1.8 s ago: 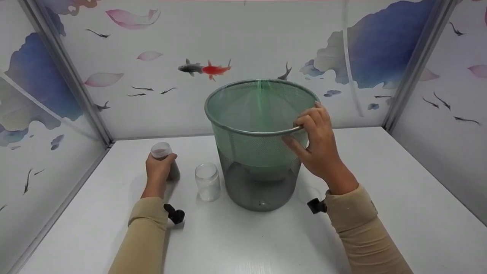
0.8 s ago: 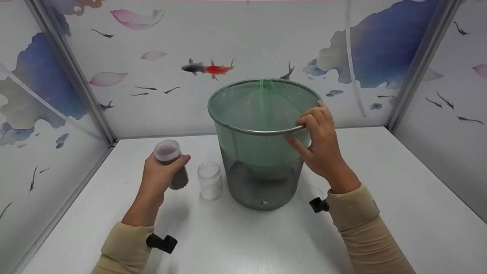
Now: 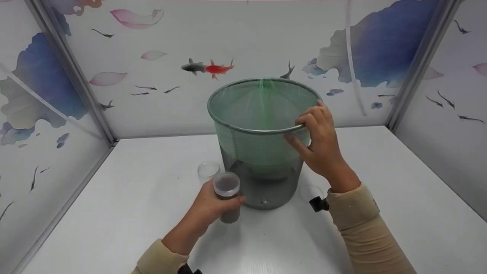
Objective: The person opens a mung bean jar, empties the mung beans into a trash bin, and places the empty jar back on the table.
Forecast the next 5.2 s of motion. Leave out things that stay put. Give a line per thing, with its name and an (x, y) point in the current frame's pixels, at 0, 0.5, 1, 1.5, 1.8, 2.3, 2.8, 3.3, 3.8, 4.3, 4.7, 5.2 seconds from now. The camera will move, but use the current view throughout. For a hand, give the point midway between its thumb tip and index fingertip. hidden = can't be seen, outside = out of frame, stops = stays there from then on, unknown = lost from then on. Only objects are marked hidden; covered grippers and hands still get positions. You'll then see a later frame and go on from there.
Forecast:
clear jar of mung beans: (228, 199) (248, 217) (246, 218) stops
translucent round jar lid: (226, 183) (248, 202) (246, 203) (245, 203) (244, 203) stops
left hand: (244, 189) (265, 208) (263, 211) stops
right hand: (294, 131) (294, 130) (293, 131) (291, 141) (253, 181) (238, 198) (233, 202) stops

